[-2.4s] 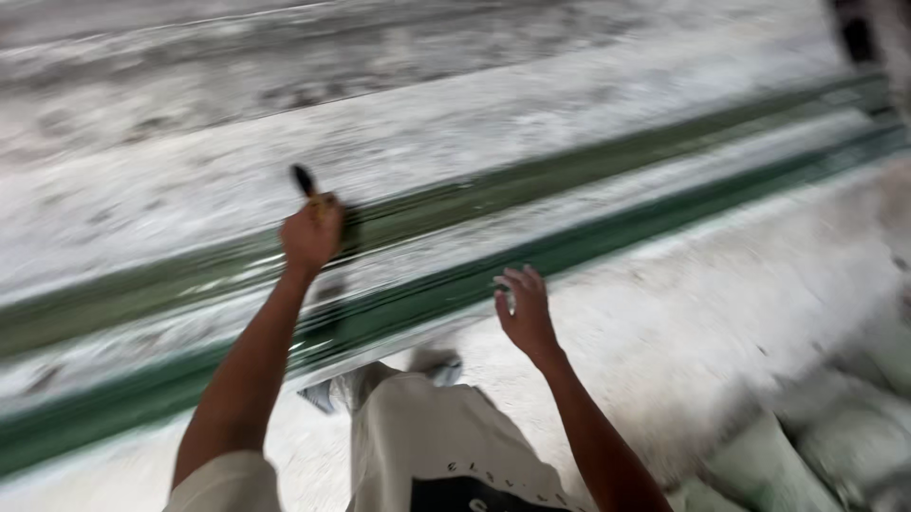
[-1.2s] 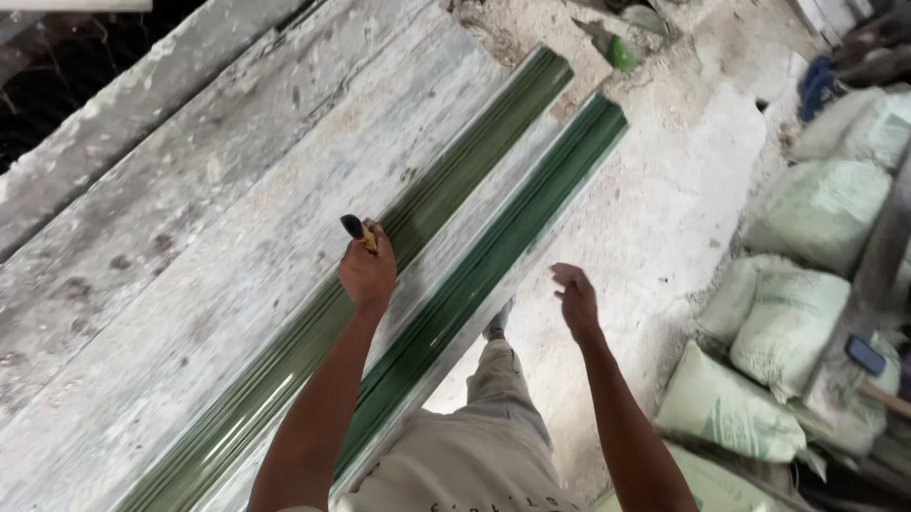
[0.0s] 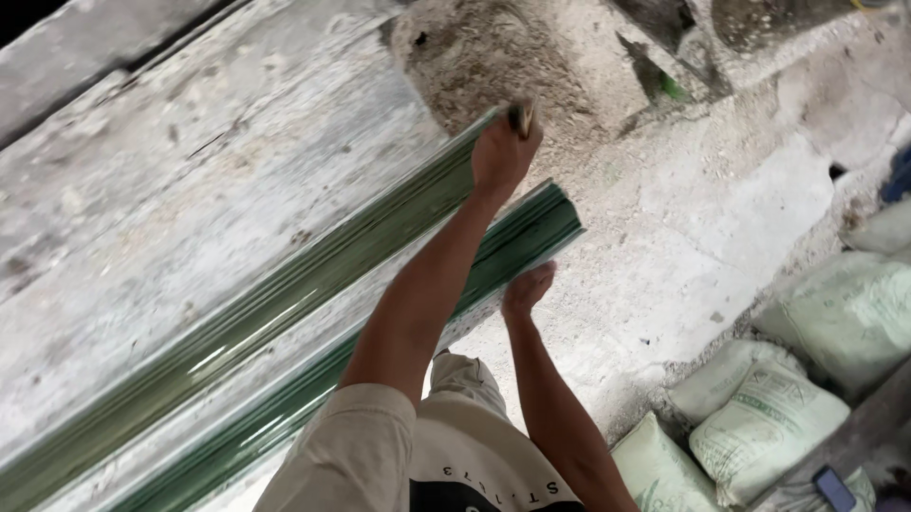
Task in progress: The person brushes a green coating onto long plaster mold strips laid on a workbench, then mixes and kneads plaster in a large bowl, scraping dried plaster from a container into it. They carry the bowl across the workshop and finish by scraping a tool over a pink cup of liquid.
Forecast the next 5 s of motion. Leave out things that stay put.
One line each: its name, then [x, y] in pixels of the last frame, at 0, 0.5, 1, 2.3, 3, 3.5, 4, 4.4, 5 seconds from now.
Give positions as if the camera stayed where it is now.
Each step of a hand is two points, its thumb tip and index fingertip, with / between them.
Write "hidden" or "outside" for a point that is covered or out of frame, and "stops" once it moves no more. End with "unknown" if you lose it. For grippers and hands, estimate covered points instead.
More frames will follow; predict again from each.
wide paintbrush with wooden handle: [524, 119] [258, 297] outside outside outside outside outside outside outside
left hand: [546, 102]/[533, 94] [293, 282]/[259, 261] outside outside outside outside outside outside outside
right hand: [560, 256]/[543, 241] [563, 222]/[570, 218] [173, 404]/[178, 391] outside outside outside outside outside outside

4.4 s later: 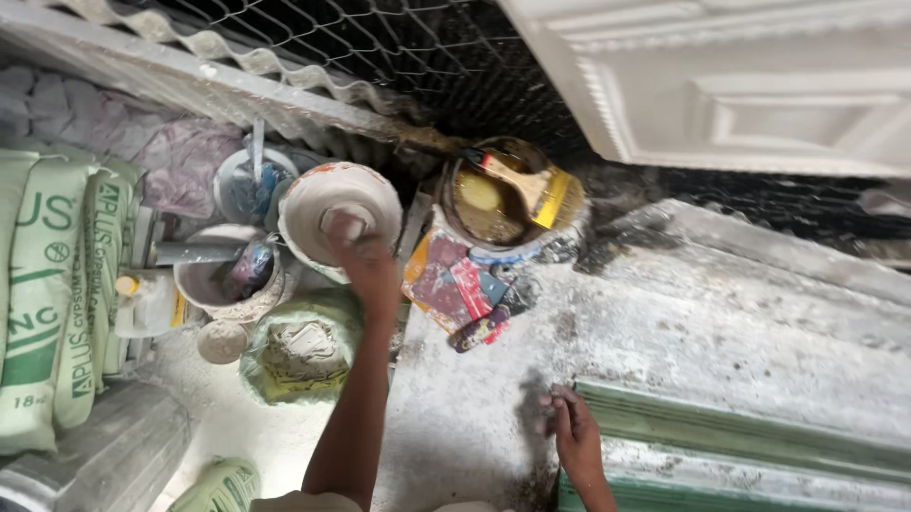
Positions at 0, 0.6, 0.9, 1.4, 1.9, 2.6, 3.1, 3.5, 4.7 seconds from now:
plaster-coated orange mixing bowl: [339, 218] [330, 214] [270, 231] [490, 414] [470, 427] [486, 435] [465, 457] stops
black rectangular plastic container: [343, 225] [343, 225] [343, 225] [343, 225] [343, 225] [437, 331] [456, 342] [456, 342] [450, 325]
left hand: [372, 235]/[345, 205] [327, 244]/[312, 247] [265, 306]/[253, 292] [431, 504]/[423, 479] [403, 432]/[356, 399] [413, 471]/[379, 438] [439, 456]/[407, 410] [489, 422]/[463, 379] [468, 380]/[445, 341]
right hand: [558, 404]/[551, 390] [558, 390]/[548, 382] [550, 376]/[539, 361] [569, 406]/[567, 362] [545, 373]/[548, 342] [465, 438]/[478, 385] [511, 445]/[501, 380] [505, 379]/[502, 356] [496, 373]/[475, 353]

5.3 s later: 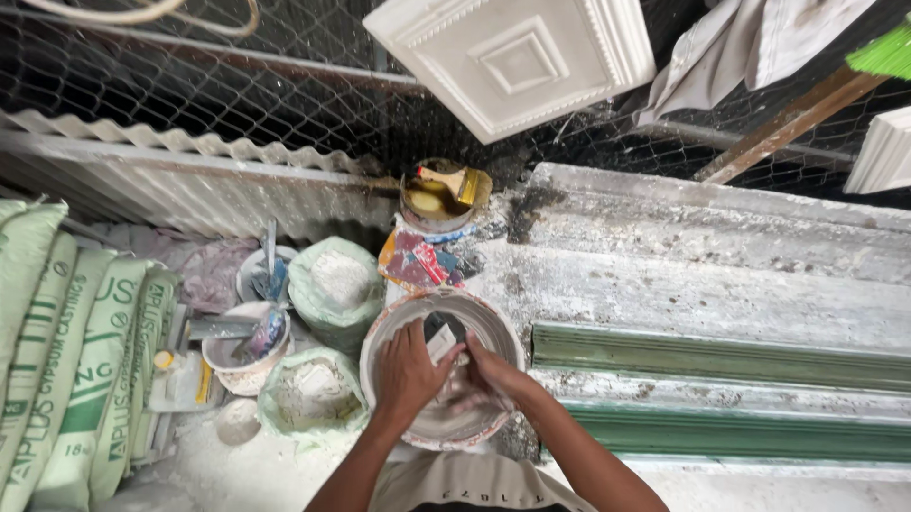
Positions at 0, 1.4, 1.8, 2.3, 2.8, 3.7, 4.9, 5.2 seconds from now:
plaster-coated orange mixing bowl: [443, 370] [443, 370] [443, 370] [443, 370] [443, 370] [443, 370] [442, 389] [438, 375]
black rectangular plastic container: [443, 337] [451, 333] [444, 331] [446, 339] [455, 338] [461, 335] [447, 261] [446, 259]
dried plaster pieces: [440, 343] [305, 348] hidden hidden hidden hidden hidden hidden
left hand: [462, 349]/[421, 313] [312, 351]/[306, 342] [313, 345]/[286, 333] [417, 328]/[413, 313] [416, 331]/[411, 310] [409, 319]/[412, 298] [421, 257]/[422, 273] [378, 330]/[379, 319]
right hand: [472, 333]/[450, 358] [466, 364]/[479, 314] [461, 365]/[473, 313] [459, 379]/[475, 331] [489, 319]/[471, 329] [498, 309]/[470, 342] [510, 389]/[515, 368] [500, 361]/[504, 334]

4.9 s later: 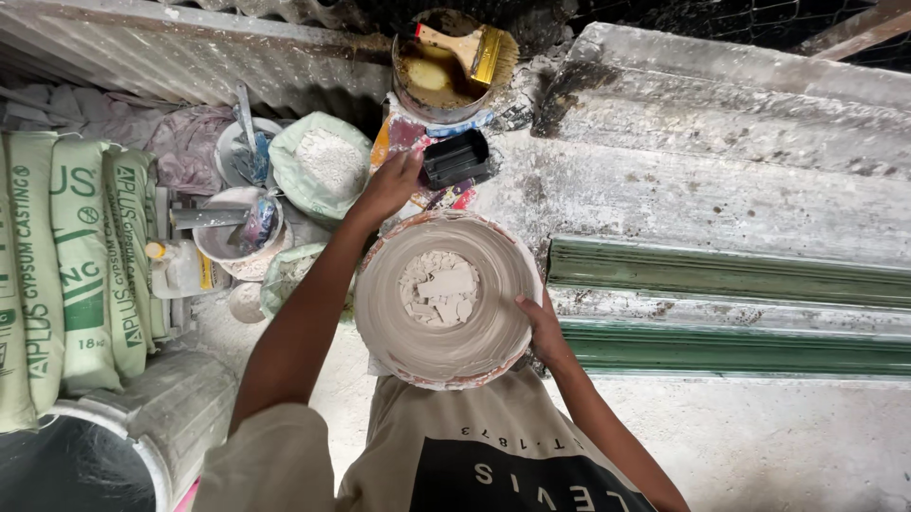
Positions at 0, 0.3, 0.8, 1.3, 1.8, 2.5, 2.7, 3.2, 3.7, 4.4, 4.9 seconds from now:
plaster-coated orange mixing bowl: [448, 299] [444, 295] [444, 280] [436, 285] [433, 283] [434, 297] [434, 294] [439, 296] [453, 313] [448, 289] [466, 292]
left hand: [423, 150]/[425, 167] [374, 246]/[375, 229] [418, 264]/[387, 231] [363, 298]/[340, 271] [368, 190]/[380, 189] [391, 295]/[395, 261] [367, 272]/[366, 247] [384, 195]/[394, 193] [430, 305]/[421, 261] [356, 275]/[382, 260] [397, 289]/[402, 268]
right hand: [521, 299]/[528, 273] [513, 276]/[520, 242] [485, 234]/[495, 203] [468, 246]/[478, 194] [501, 271]/[497, 227] [506, 212]/[492, 195] [485, 217]/[468, 198] [502, 294]/[506, 256] [526, 258]/[522, 230] [506, 290]/[469, 283] [544, 281]/[506, 268]

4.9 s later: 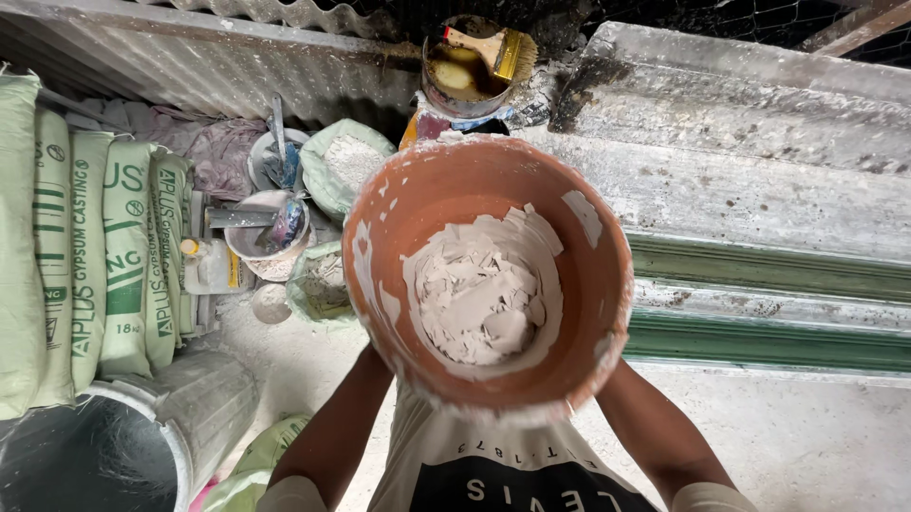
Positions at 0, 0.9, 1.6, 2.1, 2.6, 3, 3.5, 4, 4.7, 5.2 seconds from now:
plaster-coated orange mixing bowl: [487, 277] [470, 297] [493, 303] [495, 318] [482, 296] [462, 290] [447, 288] [436, 282] [429, 284] [422, 290]
scraper with purple handle: [475, 182] [475, 182] [475, 182] [490, 182] [423, 189] [455, 261] [435, 266] [439, 279] hidden hidden
left hand: [421, 275]/[425, 257] [404, 301]/[407, 284] [420, 232]/[418, 230] [476, 207]/[497, 184] [416, 229]/[407, 211] [474, 303]/[444, 276] [464, 295]/[437, 272] [445, 293]/[429, 277] [412, 259]/[411, 258] [444, 273]/[441, 271]
right hand: [563, 266]/[525, 257] [537, 251]/[509, 239] [559, 276]/[545, 245] [563, 294]/[560, 269] [520, 222]/[507, 221] [489, 208]/[480, 203] [468, 200]/[447, 198] [436, 221]/[412, 206] [418, 232]/[401, 218] [406, 239]/[389, 223]

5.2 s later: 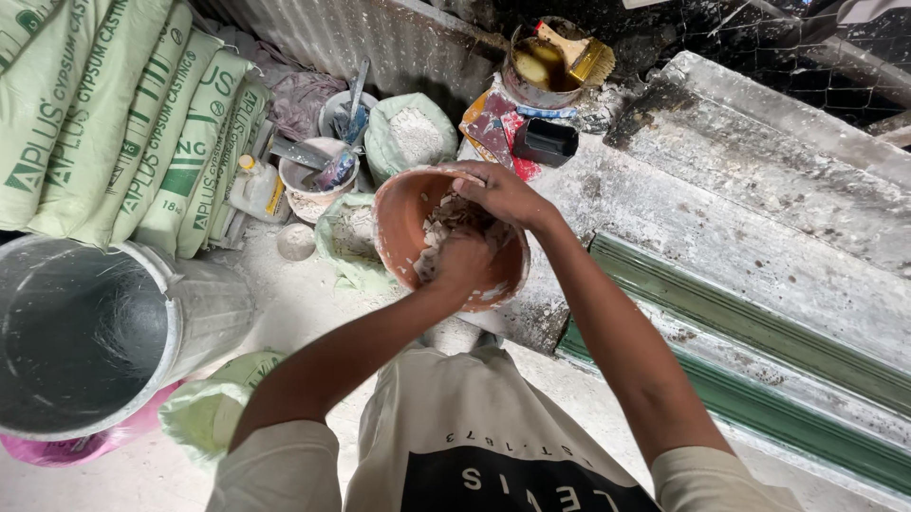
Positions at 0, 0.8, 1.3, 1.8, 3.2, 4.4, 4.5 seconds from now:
scraper with purple handle: hidden hidden hidden hidden [471, 302] [460, 317] [430, 283]
left hand: [471, 245]/[469, 244] [466, 249]/[464, 252] [474, 241]/[471, 245] [495, 276]/[486, 274] [433, 304]/[435, 283] [444, 343]/[447, 316] [429, 319]/[423, 301]
right hand: [453, 185]/[441, 171] [464, 186]/[455, 171] [460, 202]/[453, 183] [474, 189]/[466, 178] [501, 174]/[498, 165] [511, 190]/[505, 180] [510, 197]/[503, 185]

